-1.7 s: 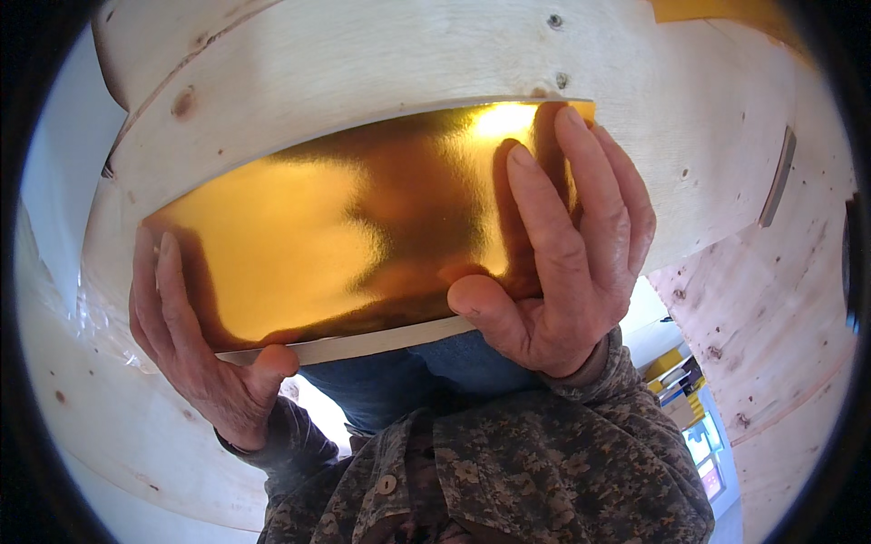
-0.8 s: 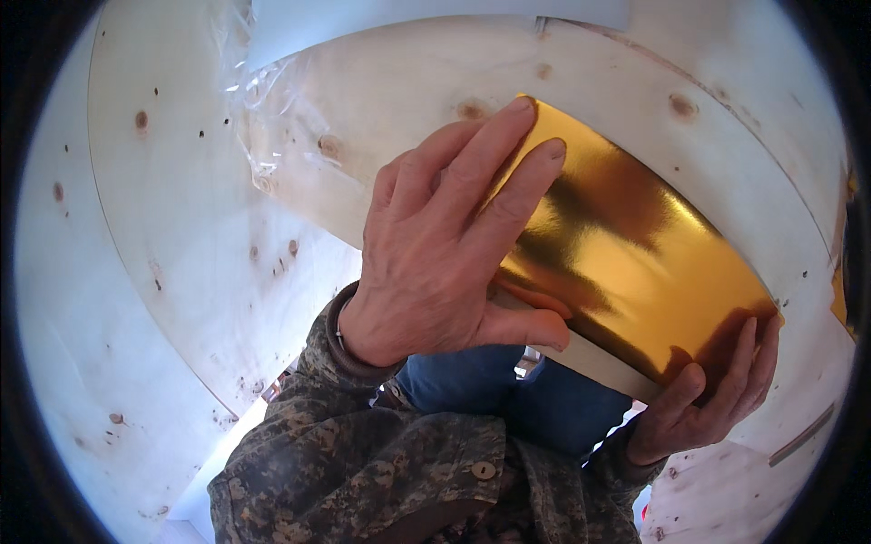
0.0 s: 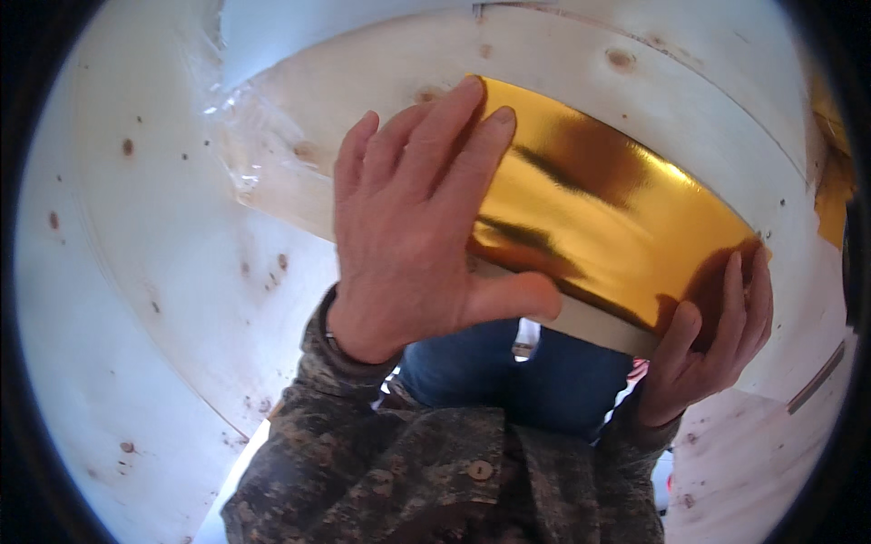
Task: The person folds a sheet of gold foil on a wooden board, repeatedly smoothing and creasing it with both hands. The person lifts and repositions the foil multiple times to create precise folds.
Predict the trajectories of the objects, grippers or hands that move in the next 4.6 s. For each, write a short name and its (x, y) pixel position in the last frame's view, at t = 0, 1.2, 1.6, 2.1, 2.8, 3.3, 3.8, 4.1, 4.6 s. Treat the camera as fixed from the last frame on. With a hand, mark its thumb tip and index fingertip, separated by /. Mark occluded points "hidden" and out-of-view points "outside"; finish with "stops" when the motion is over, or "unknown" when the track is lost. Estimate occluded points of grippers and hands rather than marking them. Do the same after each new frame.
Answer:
gold foil sheet: (599, 220) (634, 164) (630, 174) (636, 168) (637, 170) (627, 148) (618, 171) (624, 153) (610, 172)
left hand: (558, 324)/(491, 121) (657, 122)/outside (659, 124)/outside (664, 126)/outside (665, 125)/outside (665, 125)/outside (675, 397)/(716, 336) (676, 372)/(691, 305) (571, 259)/(459, 184)
right hand: (695, 296)/(737, 252) (689, 232)/(727, 213) (618, 250)/(687, 199) (571, 260)/(652, 209) (672, 296)/(738, 271) (676, 231)/(730, 185) (673, 233)/(730, 182) (678, 225)/(732, 176) (685, 225)/(737, 177)

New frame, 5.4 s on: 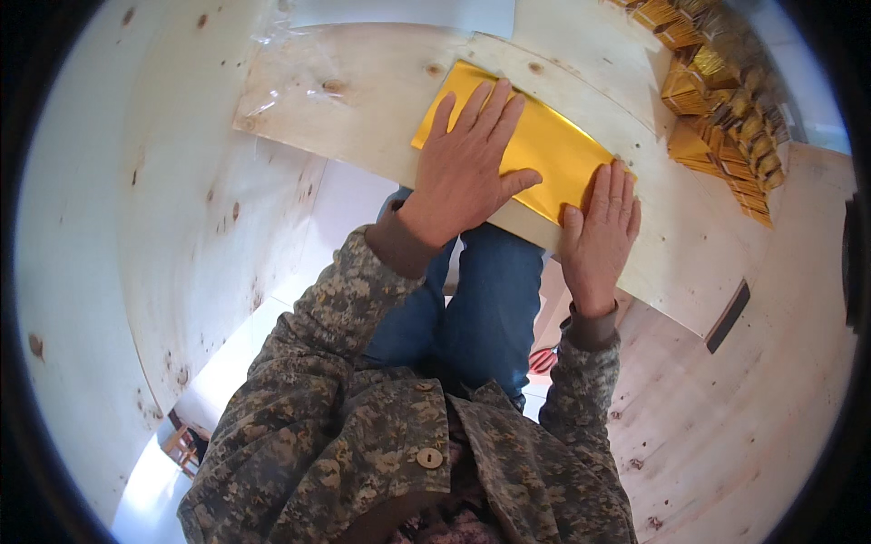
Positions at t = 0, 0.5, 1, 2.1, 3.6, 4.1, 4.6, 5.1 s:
gold foil sheet: (533, 150) (521, 164) (518, 173) (523, 175) (516, 156) (524, 171) stops
left hand: (533, 173)/(516, 99) (542, 209)/(506, 108) (528, 210)/(506, 98) (538, 201)/(502, 123) (495, 163)/(460, 98) (454, 116)/(438, 67) (449, 98)/(435, 53) (443, 103)/(426, 61)
right hand: (571, 206)/(607, 164) (573, 212)/(609, 174) (561, 211)/(598, 174) (574, 226)/(612, 185) unknown

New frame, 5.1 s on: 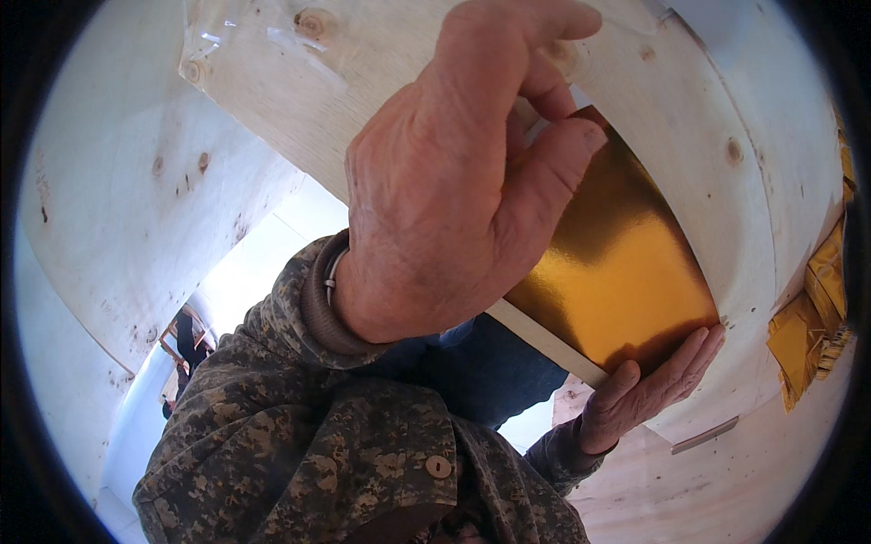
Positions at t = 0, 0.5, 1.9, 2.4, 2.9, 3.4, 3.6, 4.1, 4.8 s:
gold foil sheet: (612, 250) (611, 249) (639, 218) (639, 218) (639, 218) (639, 218) (639, 218) (639, 218) (630, 238)

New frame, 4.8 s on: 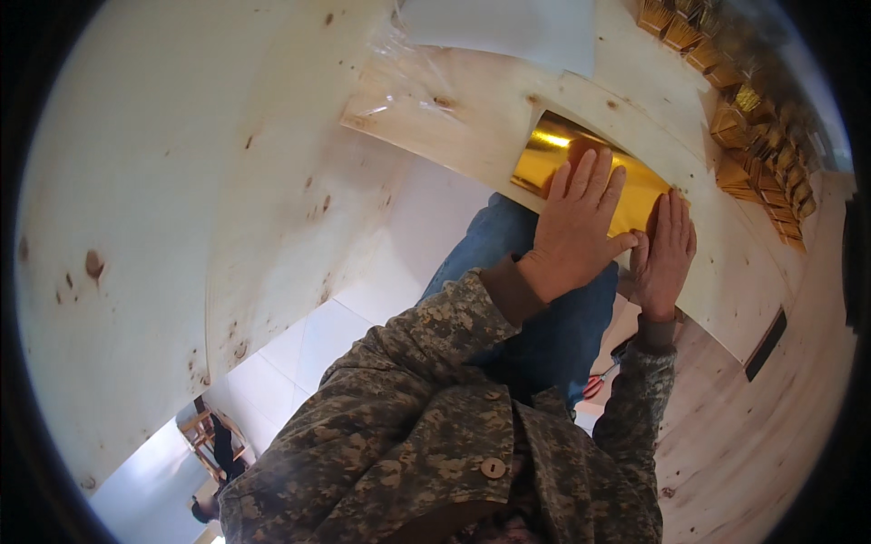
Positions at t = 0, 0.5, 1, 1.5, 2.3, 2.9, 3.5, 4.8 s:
gold foil sheet: (603, 184) (598, 193) (593, 198) (596, 205) (584, 193) (585, 186) stops
left hand: (634, 239)/(619, 170) (617, 214)/(595, 148) (610, 223)/(586, 149) (608, 217)/(582, 143) (533, 131)/(525, 122) (532, 127)/(526, 124) (536, 127)/(526, 126) (540, 125)/(525, 130)
right hand: (640, 228)/(667, 195) (643, 236)/(666, 201) (636, 242)/(664, 204) (630, 235)/(655, 206) (639, 245)/(668, 211) (641, 246)/(672, 209) unknown

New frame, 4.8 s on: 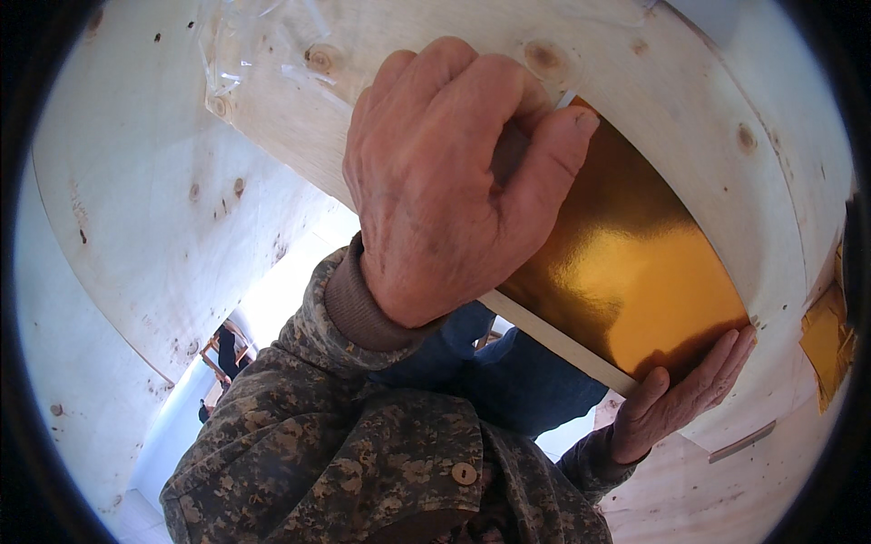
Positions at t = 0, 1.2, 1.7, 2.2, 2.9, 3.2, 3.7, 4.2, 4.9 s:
gold foil sheet: (619, 256) (616, 252) (637, 289) (634, 289) (618, 255) (617, 254) (616, 251) (615, 255) (629, 251)
left hand: (558, 120)/(518, 121) (538, 121)/(507, 132) (489, 81)/(463, 91) (479, 70)/(455, 86) (526, 122)/(500, 131) (537, 121)/(503, 119) (542, 125)/(506, 112) (533, 130)/(509, 113) (616, 309)/(602, 172)

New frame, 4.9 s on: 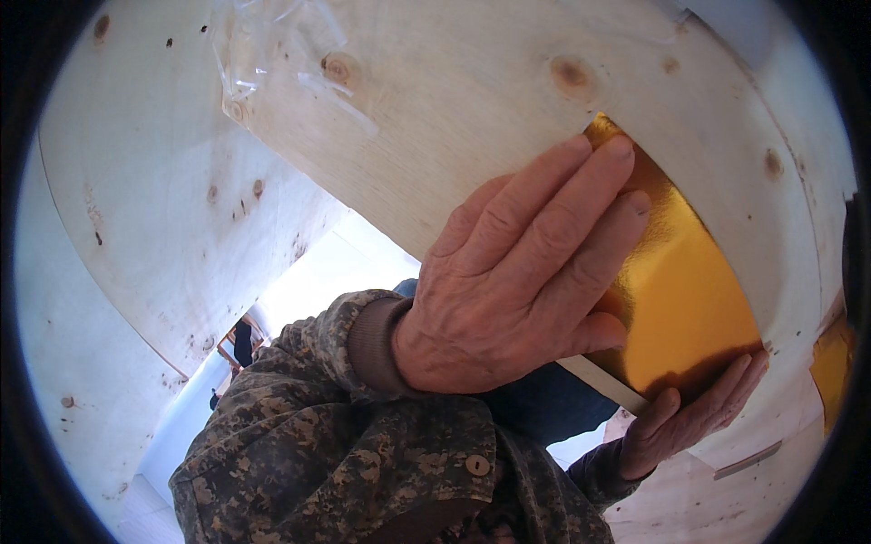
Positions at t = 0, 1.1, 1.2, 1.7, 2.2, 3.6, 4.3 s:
left hand: (634, 334)/(629, 196) (622, 328)/(608, 176) (612, 319)/(608, 166) (629, 341)/(609, 160) (629, 327)/(603, 159) (616, 371)/(585, 155) (616, 360)/(585, 153)

